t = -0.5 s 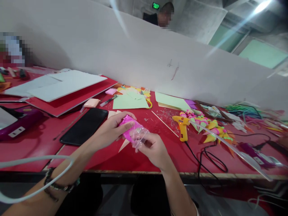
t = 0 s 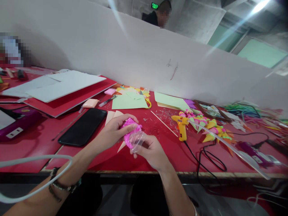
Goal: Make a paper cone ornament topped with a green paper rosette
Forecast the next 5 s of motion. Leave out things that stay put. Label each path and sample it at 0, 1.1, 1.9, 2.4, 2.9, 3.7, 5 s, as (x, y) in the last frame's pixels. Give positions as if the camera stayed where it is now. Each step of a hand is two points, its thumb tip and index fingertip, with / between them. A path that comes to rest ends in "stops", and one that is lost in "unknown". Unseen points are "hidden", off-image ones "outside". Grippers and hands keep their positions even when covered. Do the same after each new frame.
plastic bag of bright pink clay: (134, 135) (122, 123) (118, 117) stops
small piece of pink clay: hidden (142, 127) (140, 128) (153, 124) (146, 128) (144, 126) (145, 129)
left hand: (138, 124)/(138, 124) (133, 120)/(133, 118) (140, 129)/(141, 134) (129, 113)/(129, 121) (137, 123)/(140, 127) (137, 121)/(138, 122) (139, 125)/(138, 134)
right hand: (131, 147)/(129, 145) (144, 129)/(142, 127) (140, 132)/(136, 129) (155, 125)/(150, 120) (147, 127)/(145, 124) (147, 129)/(143, 127) (148, 130)/(142, 125)

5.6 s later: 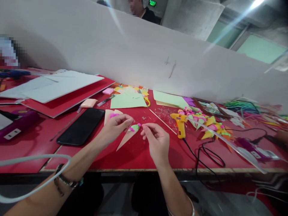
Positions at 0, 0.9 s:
left hand: (134, 118)/(132, 125) (129, 114)/(128, 124)

